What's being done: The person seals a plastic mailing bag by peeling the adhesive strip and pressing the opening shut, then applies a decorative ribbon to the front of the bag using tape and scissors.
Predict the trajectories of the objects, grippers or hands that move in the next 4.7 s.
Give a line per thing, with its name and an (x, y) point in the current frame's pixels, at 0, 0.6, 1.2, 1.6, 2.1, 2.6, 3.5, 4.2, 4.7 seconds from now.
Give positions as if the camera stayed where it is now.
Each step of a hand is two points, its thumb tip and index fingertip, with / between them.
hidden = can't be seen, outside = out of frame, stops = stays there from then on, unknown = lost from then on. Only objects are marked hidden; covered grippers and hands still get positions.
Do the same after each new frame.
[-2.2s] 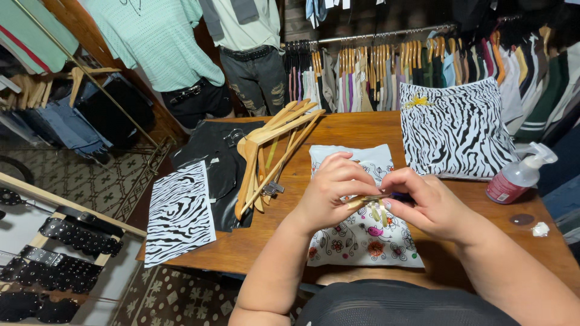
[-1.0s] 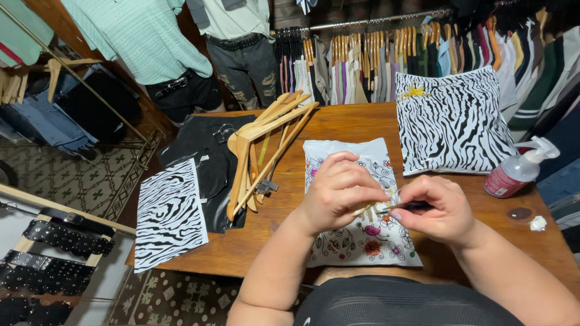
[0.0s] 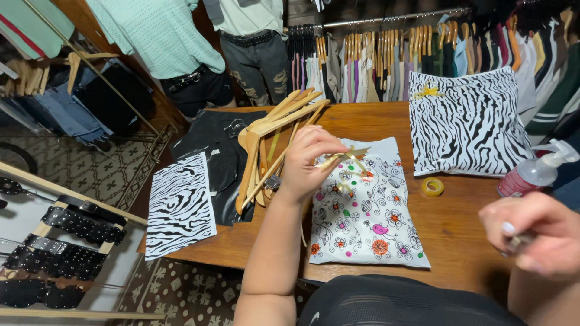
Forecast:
gold ribbon bow: (346, 158) (381, 185) (386, 186) (377, 180) (378, 179) (381, 183) (382, 188) (386, 191) (396, 194)
blue thread snips: (517, 242) (417, 177) (404, 182) (428, 177) (417, 196) (417, 194) hidden (423, 197) (425, 200)
left hand: (347, 158)/(348, 151) (392, 179)/(397, 174) (383, 193)/(396, 168) (370, 183)/(387, 172) (386, 189)/(393, 168) (388, 192)/(394, 171) (391, 195)/(400, 177) (394, 197)/(399, 181) (401, 201)/(411, 182)
right hand: (522, 261)/(510, 237) (390, 186)/(400, 169) (395, 182)/(392, 181) (418, 184)/(415, 176) (402, 201)/(402, 193) (401, 196)/(404, 193) (406, 194)/(398, 191) (399, 199)/(411, 190) (404, 202)/(418, 192)

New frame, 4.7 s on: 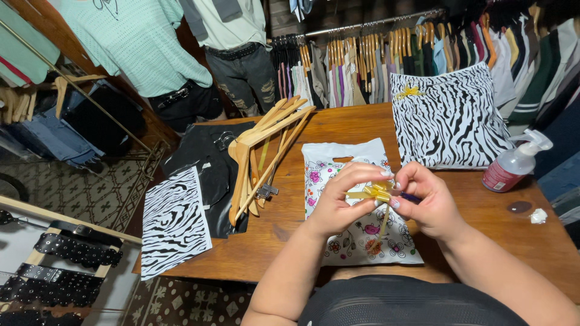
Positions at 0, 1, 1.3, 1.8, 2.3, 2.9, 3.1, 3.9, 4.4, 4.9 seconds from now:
gold ribbon bow: (377, 193) (348, 181) (331, 167) (345, 172) (368, 186) (375, 187) (374, 188) (366, 191) (337, 174) (315, 165)
blue thread snips: (407, 197) (433, 210) (508, 230) (433, 181) (404, 185) (405, 188) (406, 190) (413, 198) (482, 231) (546, 229)
left hand: (381, 199)/(387, 180) (360, 184)/(365, 179) (335, 169)/(340, 164) (349, 175)/(354, 166) (375, 186)/(377, 179) (381, 191)/(380, 181) (380, 192)/(379, 182) (381, 194)/(382, 190) (346, 174)/(348, 167) (320, 163)/(321, 154)
right hand: (387, 200)/(399, 189) (424, 214)/(438, 201) (509, 240)/(518, 220) (424, 187)/(432, 170) (377, 190)/(387, 175) (394, 194)/(396, 181) (397, 195)/(393, 181) (400, 200)/(416, 189) (483, 236)/(502, 218) (538, 252)/(531, 240)

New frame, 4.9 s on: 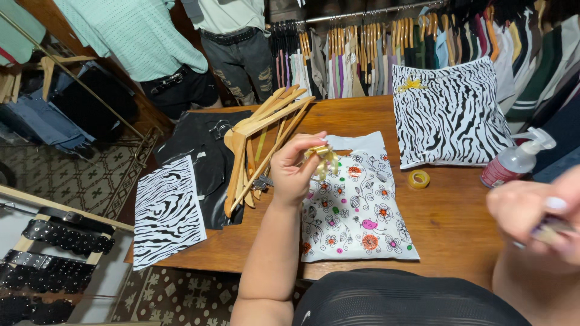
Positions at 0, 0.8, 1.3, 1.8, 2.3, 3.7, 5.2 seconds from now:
gold ribbon bow: (322, 156) (341, 165) (393, 199) (372, 194) (355, 181) stops
blue thread snips: (549, 226) (422, 203) (423, 206) (425, 208) (426, 211) hidden (435, 199)
yellowish tape roll: (419, 179) (419, 179) (419, 179) (419, 179) (419, 179) (413, 195) (408, 205)
left hand: (322, 153)/(323, 145) (335, 165)/(347, 151) (390, 187)/(405, 178) (364, 192)/(371, 180) (339, 207)/(328, 167) (401, 188)/(406, 186) (402, 197)/(405, 190)
right hand: (541, 250)/(533, 237) (425, 209)/(424, 202) (385, 207)/(379, 179) (385, 204)/(378, 195) (444, 202)/(442, 187) (413, 213)/(414, 207) (433, 203)/(437, 201)

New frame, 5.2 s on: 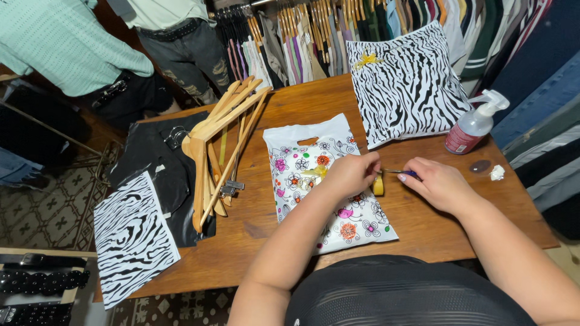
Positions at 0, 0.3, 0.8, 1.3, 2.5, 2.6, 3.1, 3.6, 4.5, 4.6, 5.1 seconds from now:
yellowish tape roll: (378, 185) (383, 184) (383, 183) (385, 182) (381, 183) (381, 183) (381, 183) (381, 183) (389, 183) (389, 183) (391, 189)
left hand: (372, 177)/(374, 169) (377, 175)/(376, 167) (374, 169)/(377, 163) (379, 168)/(380, 163) (376, 167)/(377, 162) (377, 168)/(377, 163) (375, 167)/(376, 162) (376, 169)/(378, 163) (385, 180)/(386, 154) stops
right hand: (402, 178)/(406, 175) (384, 198)/(388, 169) (401, 178)/(403, 169) (397, 174)/(403, 171) (394, 173)/(402, 173) (394, 173)/(402, 173) (397, 173)/(404, 172) (395, 178)/(396, 163) (395, 176)/(392, 176) stops

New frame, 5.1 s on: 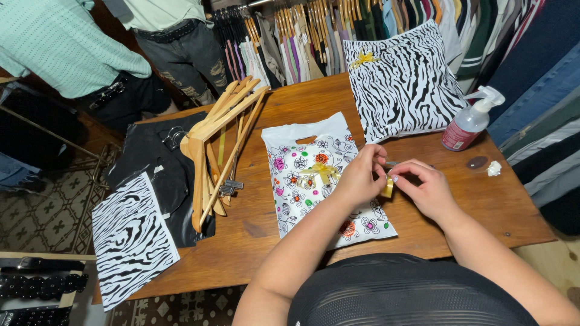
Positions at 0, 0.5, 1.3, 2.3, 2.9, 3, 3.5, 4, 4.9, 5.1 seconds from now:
small piece of clear tape: hidden hidden hidden (377, 163) (375, 154) (374, 159) (365, 171) (363, 172) (363, 179) (361, 179)
left hand: (381, 179)/(383, 155) (379, 178)/(382, 155) (380, 177)/(383, 154) (360, 170)/(371, 155) (350, 174)/(349, 145) (346, 168)/(350, 150) (356, 171)/(361, 173) (361, 176)/(362, 169) (356, 176)/(360, 174) (356, 177)/(362, 174)
right hand: (392, 178)/(391, 175) (390, 179)/(389, 165) (388, 179)/(388, 177) (389, 165)/(387, 152) (386, 158)/(386, 154) (385, 160)/(386, 156) (384, 174)/(378, 174) (384, 170)/(382, 158) (369, 186)/(372, 178) (371, 189)/(374, 159)

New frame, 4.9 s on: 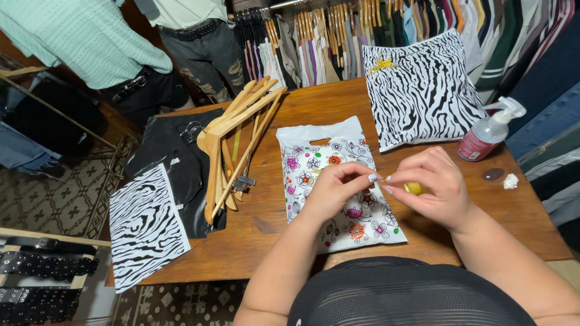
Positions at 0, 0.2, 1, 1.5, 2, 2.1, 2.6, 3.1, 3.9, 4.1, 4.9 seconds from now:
gold ribbon bow: (317, 172) (317, 172) (317, 172) (317, 172) (317, 172) (317, 172) (317, 172) (317, 172) (338, 176) (336, 172) (345, 166)
small piece of clear tape: (381, 179) (379, 178) (375, 183) (377, 176) (377, 175) (372, 174) (372, 174) (372, 176) (375, 164) (375, 165) (360, 165)
left hand: (374, 176)/(378, 174) (374, 177)/(381, 174) (368, 181)/(373, 185) (373, 179)/(375, 175) (373, 178)/(372, 174) (370, 177)/(370, 173) (367, 177)/(366, 176) (370, 178)/(369, 174) (326, 185)/(338, 161) (327, 173)/(331, 164) (340, 169)/(343, 170)
right hand: (387, 186)/(390, 178) (388, 191)/(393, 161) (381, 185)/(389, 169) (382, 178)/(388, 160) (379, 179)/(385, 163) (381, 181)/(382, 162) (375, 177)/(377, 172) (374, 177)/(376, 176) (375, 164)/(374, 160) (378, 168)/(377, 162) (366, 165)/(362, 164)

